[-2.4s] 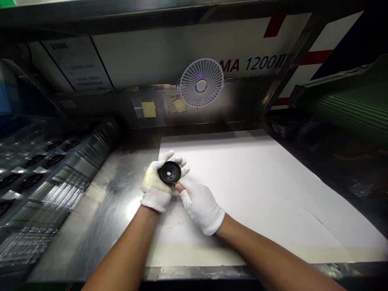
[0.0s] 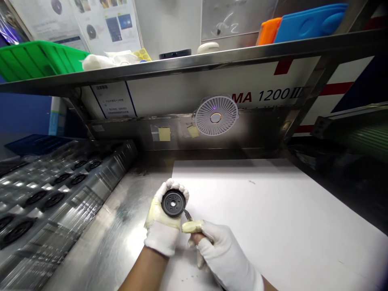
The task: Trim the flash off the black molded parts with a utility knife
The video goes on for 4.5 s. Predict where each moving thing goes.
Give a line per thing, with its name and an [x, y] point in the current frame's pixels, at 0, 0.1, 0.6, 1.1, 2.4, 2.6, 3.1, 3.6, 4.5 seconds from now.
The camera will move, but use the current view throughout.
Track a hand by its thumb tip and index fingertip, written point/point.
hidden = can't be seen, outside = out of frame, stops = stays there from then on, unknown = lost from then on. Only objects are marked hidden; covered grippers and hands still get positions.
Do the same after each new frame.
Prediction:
black round molded part: [173, 203] [174, 203] [182, 204] [183, 207] hidden hidden [138, 190] stops
slim utility knife: [197, 232] [190, 246] [229, 209] [231, 214] hidden hidden hidden hidden [210, 203]
left hand: [170, 184]/[169, 185] [171, 184]/[170, 184] [172, 190]/[180, 176] [172, 192]/[181, 176] [152, 187]/[155, 179] [155, 182]/[158, 174] unknown
right hand: [193, 235]/[182, 233] [187, 250]/[175, 254] [226, 195]/[226, 180] [226, 191]/[219, 183] unknown

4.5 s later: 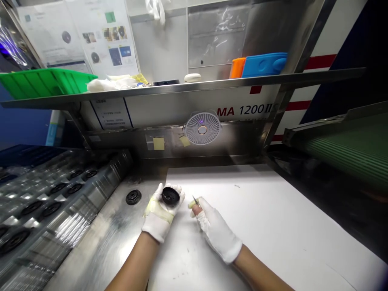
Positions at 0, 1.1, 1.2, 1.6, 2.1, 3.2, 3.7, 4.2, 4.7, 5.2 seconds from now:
black round molded part: [170, 196] [177, 207] stops
slim utility knife: [198, 204] [189, 209] [188, 210] [185, 217] [187, 213] [187, 213] [182, 218] [186, 215] [186, 213] [186, 211]
left hand: [166, 186]/[168, 185] [175, 191]/[177, 191] [175, 191]/[176, 191] [174, 191]/[176, 191] [174, 191]/[175, 190] [175, 192]/[178, 186] [174, 192]/[176, 188] [174, 189]/[174, 190] [174, 193]/[179, 188] [175, 189]/[176, 190]
right hand: [194, 205]/[192, 210] [192, 210]/[188, 215] [192, 210]/[188, 215] [189, 215]/[185, 221] [189, 214]/[188, 221] [190, 213]/[187, 218] [187, 217]/[185, 223] [187, 215]/[188, 222] [189, 214]/[186, 216] [188, 213]/[188, 219]

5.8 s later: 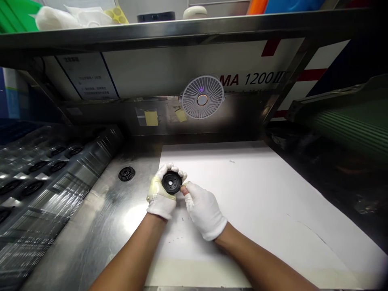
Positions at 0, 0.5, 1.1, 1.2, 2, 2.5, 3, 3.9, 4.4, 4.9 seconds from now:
black round molded part: [172, 183] [171, 182] [172, 180] [173, 182] [172, 182] [172, 183] [168, 181] [158, 180] [166, 181] [168, 181]
slim utility knife: [182, 187] [185, 184] [178, 191] [181, 189] [184, 186] [184, 187] [178, 193] [207, 184] [209, 187] [204, 188]
left hand: [169, 165]/[170, 167] [169, 166]/[172, 163] [169, 166]/[170, 160] [171, 168]/[174, 160] [170, 167]/[172, 164] [169, 169]/[173, 163] [166, 165]/[166, 164] [156, 167]/[156, 162] [159, 166]/[162, 160] [161, 164]/[165, 162]
right hand: [184, 189]/[184, 194] [186, 186]/[185, 193] [181, 192]/[179, 197] [184, 189]/[182, 195] [186, 188]/[186, 195] [187, 188]/[184, 193] [181, 193]/[177, 203] [218, 169]/[196, 172] [203, 173]/[198, 168] [207, 170]/[201, 166]

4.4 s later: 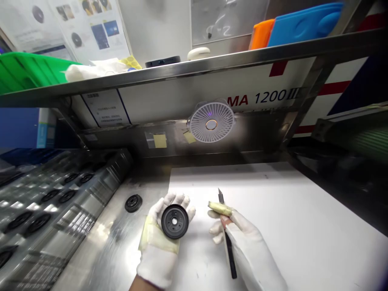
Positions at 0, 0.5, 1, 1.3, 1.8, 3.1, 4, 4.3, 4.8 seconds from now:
black round molded part: [175, 221] [176, 223] [177, 224] [186, 229] [197, 254] [194, 242] [195, 234] [197, 237] [196, 237]
slim utility knife: [228, 237] [222, 236] [221, 233] [252, 234] [260, 230] [255, 221] [247, 234] stops
left hand: [166, 202]/[170, 194] [168, 200]/[173, 197] [169, 200]/[174, 199] [184, 223]/[186, 198] [198, 257]/[207, 210] [190, 224]/[199, 211] [188, 210]/[210, 225] [191, 212]/[210, 234] [190, 213]/[209, 234]
right hand: [219, 215]/[212, 206] [223, 211]/[216, 202] [223, 214]/[217, 201] [229, 213]/[225, 198] [227, 230]/[227, 222] [228, 219]/[224, 214] [211, 227]/[214, 225] [212, 229]/[216, 229] [211, 230]/[215, 230]

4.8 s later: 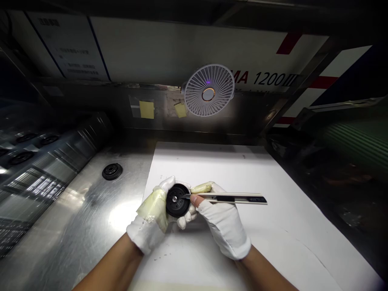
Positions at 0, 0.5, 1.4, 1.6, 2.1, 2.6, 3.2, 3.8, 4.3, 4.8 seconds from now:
black round molded part: [178, 200] [177, 200] [178, 201] [178, 202] [178, 202] [178, 202] [183, 194] [185, 198] stops
left hand: [174, 180]/[191, 197] [173, 181]/[191, 198] [176, 182]/[188, 197] [176, 183]/[191, 200] [174, 182]/[191, 202] [173, 181]/[191, 201] [179, 184]/[190, 182] [186, 201]/[189, 189] [186, 199]/[189, 189] [187, 202]/[189, 192]
right hand: [192, 194]/[196, 194] [192, 193]/[195, 195] [193, 194]/[194, 195] [193, 195]/[194, 195] [192, 195]/[195, 195] [193, 194]/[194, 194] [205, 187]/[205, 187] [201, 191]/[202, 193] [201, 192]/[202, 193] [201, 195]/[204, 199]

